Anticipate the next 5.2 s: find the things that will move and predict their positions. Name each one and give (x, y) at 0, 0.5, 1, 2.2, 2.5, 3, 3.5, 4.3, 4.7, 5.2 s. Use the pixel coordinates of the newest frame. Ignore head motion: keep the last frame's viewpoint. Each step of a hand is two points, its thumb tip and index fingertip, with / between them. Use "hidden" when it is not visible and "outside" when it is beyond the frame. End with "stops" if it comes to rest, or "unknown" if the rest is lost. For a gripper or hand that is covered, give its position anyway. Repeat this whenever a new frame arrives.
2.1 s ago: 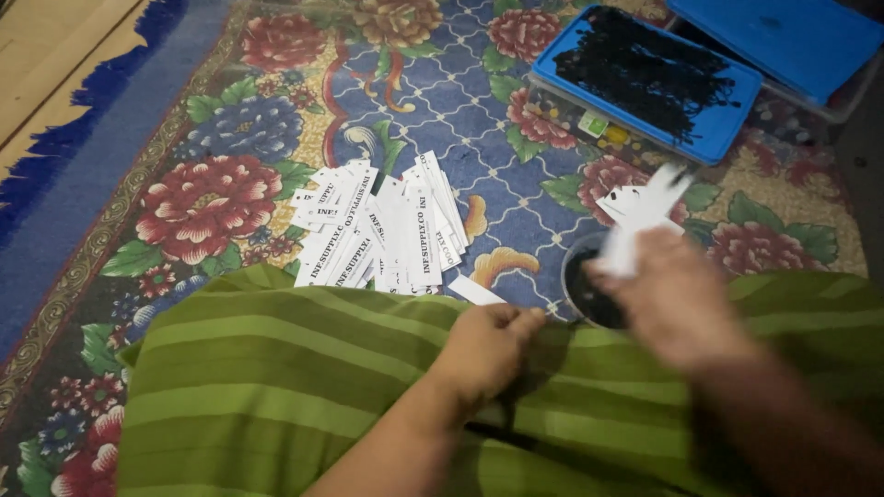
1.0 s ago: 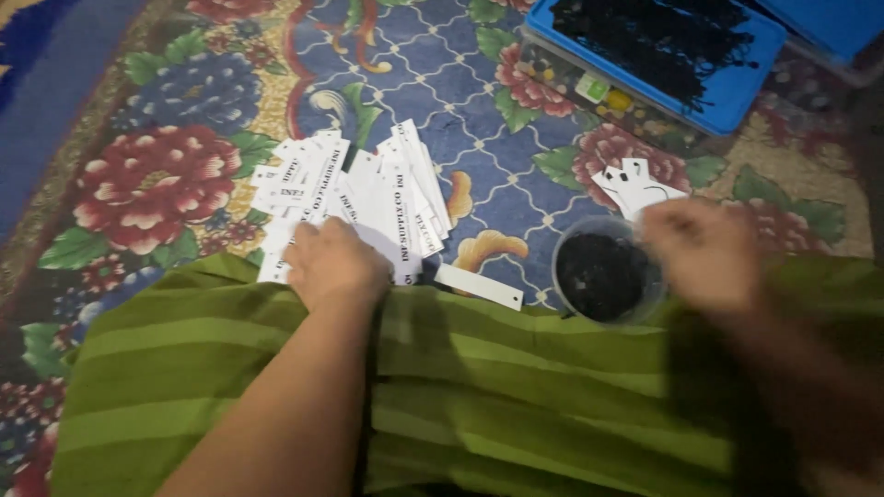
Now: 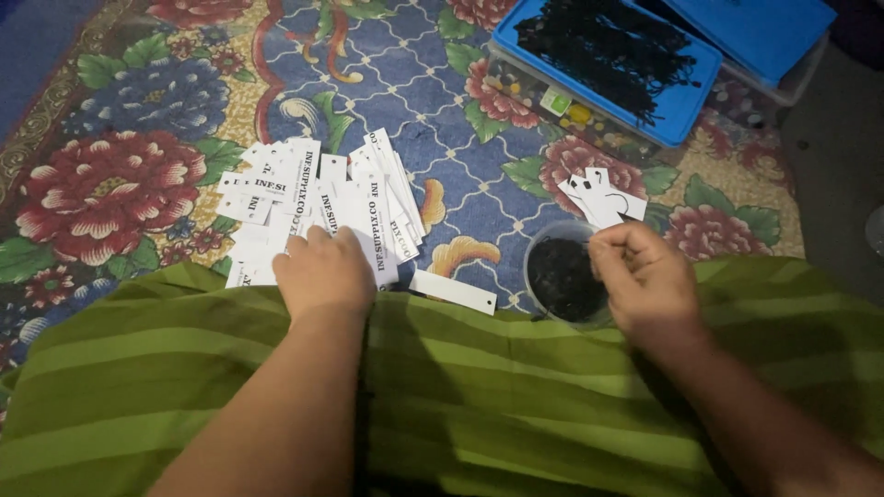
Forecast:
white paper hang tag: (326, 213) (323, 218) (318, 224) (317, 210) (378, 227) (517, 292) (571, 338) (498, 274) stops
thin black tag string: hidden hidden hidden hidden hidden hidden hidden (558, 323) (527, 305) (525, 313)
left hand: (346, 254)/(341, 254) (362, 269)/(324, 252) (322, 260)/(298, 228) (324, 256)/(319, 256) (386, 266)/(355, 241) (529, 317)/(533, 327) (589, 339)/(609, 338) (522, 279)/(502, 268) (510, 311)/(519, 293) (514, 303)/(525, 287)
right hand: (595, 248)/(587, 248) (608, 253)/(606, 246) (587, 262)/(586, 264) (604, 248)/(595, 254) (598, 255)/(591, 263) (542, 312)/(525, 317) (579, 320)/(573, 328) (584, 326)/(571, 326) (524, 347)/(513, 304) (535, 321)/(517, 302)

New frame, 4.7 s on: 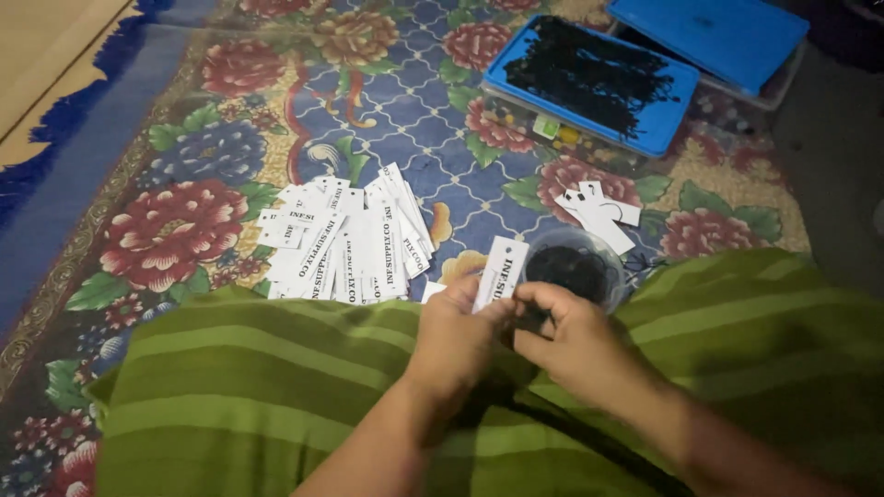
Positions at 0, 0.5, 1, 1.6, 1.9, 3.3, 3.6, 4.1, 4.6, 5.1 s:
white paper hang tag: (497, 280) (500, 275) (486, 293) (487, 321) (484, 324) (482, 334) (508, 356) (500, 352) (491, 349) (496, 356)
left hand: (506, 307)/(514, 292) (509, 299)/(519, 286) (487, 315)/(499, 291) (498, 307)/(500, 313) (493, 315)/(506, 298) (482, 299)/(492, 306) (504, 324)/(520, 306) (503, 311)/(516, 303) (498, 305)/(511, 299) (500, 304)/(505, 312)
right hand: (521, 342)/(511, 304) (530, 317)/(513, 300) (534, 321)/(526, 333) (524, 328)/(515, 329) (529, 312)/(522, 318) (536, 312)/(526, 322) (536, 322)/(534, 329) (538, 315)/(534, 325) (524, 313)/(520, 316) (522, 316)/(516, 317)

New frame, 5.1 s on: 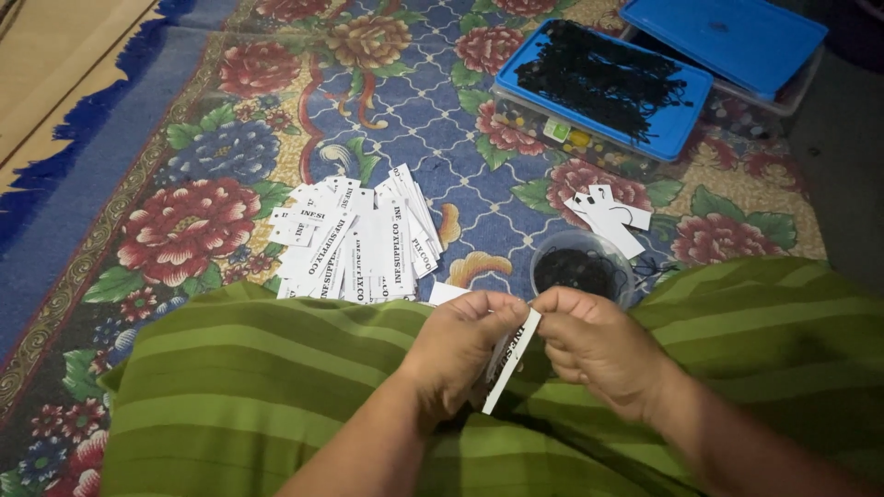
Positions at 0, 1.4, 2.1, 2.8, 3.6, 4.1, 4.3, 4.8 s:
white paper hang tag: (511, 360) (502, 356) (497, 358) (504, 360) (507, 363) (525, 363) (512, 365) (509, 390)
left hand: (516, 308)/(521, 317) (504, 302)/(511, 309) (512, 306)/(517, 314) (514, 307)/(525, 316) (510, 303)/(517, 304) (510, 305)/(518, 324) (499, 318)/(511, 328) (510, 315)/(516, 327)
right hand: (537, 321)/(531, 321) (528, 332)/(517, 337) (535, 320)/(525, 323) (539, 320)/(532, 317) (539, 312)/(531, 310) (531, 318)/(525, 322) (526, 325)/(521, 328) (533, 328)/(524, 333)

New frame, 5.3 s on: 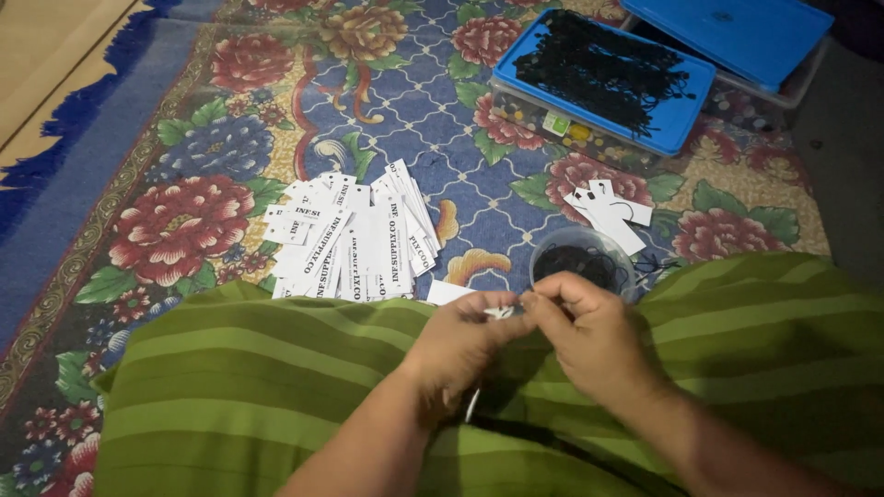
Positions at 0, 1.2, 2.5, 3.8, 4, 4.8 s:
white paper hang tag: (486, 352) (479, 348) (498, 276) (644, 192) (639, 201) (627, 195)
thin black tag string: (517, 306) hidden (554, 293) (644, 219) (647, 229) hidden
left hand: (526, 321)/(522, 304) (453, 296)/(463, 297) (456, 261)/(454, 258) (447, 285)/(447, 283) (436, 279)/(436, 280) (356, 263)/(342, 254)
right hand: (534, 306)/(526, 310) (492, 374)/(488, 339) (558, 307)/(553, 305) (696, 214)/(683, 213) (684, 221)/(684, 220) (560, 296)/(556, 281)

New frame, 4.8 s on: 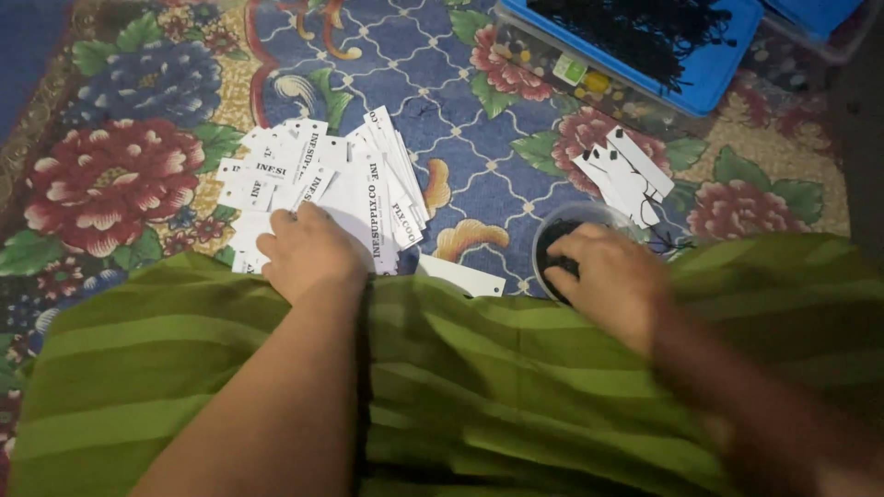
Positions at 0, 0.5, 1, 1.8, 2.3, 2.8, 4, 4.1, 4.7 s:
white paper hang tag: (314, 192) (314, 192) (307, 200) (505, 275) (420, 215) (496, 258) (527, 267) (528, 269) (533, 281)
left hand: (338, 238)/(323, 228) (323, 225)/(325, 227) (300, 230)/(303, 230) (518, 296)/(509, 254) (426, 248)/(425, 256) (499, 293)/(480, 299) (509, 295)/(518, 252) (505, 295)/(521, 255) (505, 302)/(523, 268)
right hand: (556, 274)/(552, 258) (567, 265)/(563, 258) (598, 245)/(576, 229) (534, 283)/(523, 288) (565, 275)/(557, 268) (535, 311)/(515, 256) (581, 254)/(581, 242) stops

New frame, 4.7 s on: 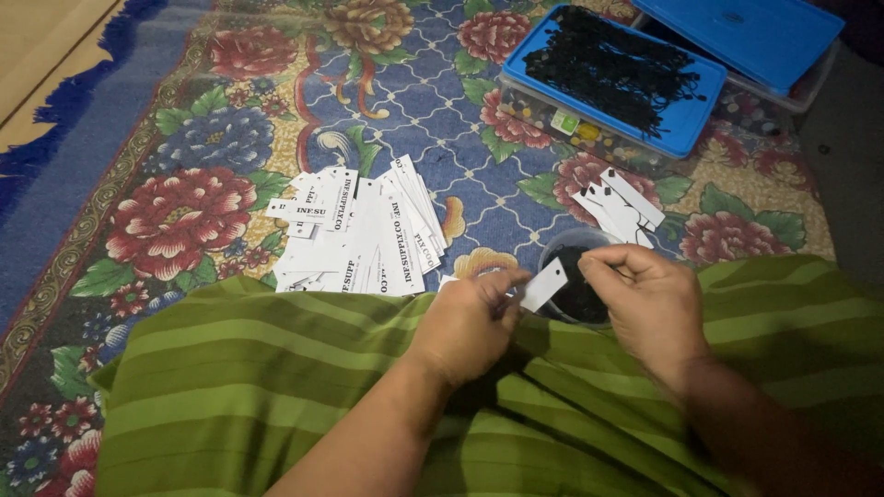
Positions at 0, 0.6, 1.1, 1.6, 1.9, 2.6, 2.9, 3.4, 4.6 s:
white paper hang tag: (536, 289) (538, 280) (543, 286) (533, 304) (540, 321) (441, 258) (514, 284) (495, 294) (478, 285)
thin black tag string: (572, 264) (571, 262) (574, 268) (544, 303) (556, 318) (414, 221) (456, 240) (529, 273) (506, 276)
left hand: (512, 312)/(529, 281) (510, 301)/(526, 277) (512, 308)/(533, 284) (523, 320)/(531, 307) (532, 331)/(544, 312) (423, 219)/(426, 228) (532, 279)/(524, 286) (496, 254)/(500, 260) (459, 254)/(466, 249)
right hand: (587, 268)/(584, 257) (589, 268)/(583, 258) (580, 281)/(578, 264) (536, 308)/(532, 301) (559, 301)/(555, 308) (553, 334)/(563, 346) (559, 276)/(549, 243) (555, 294)/(525, 299) (505, 330)/(494, 290)

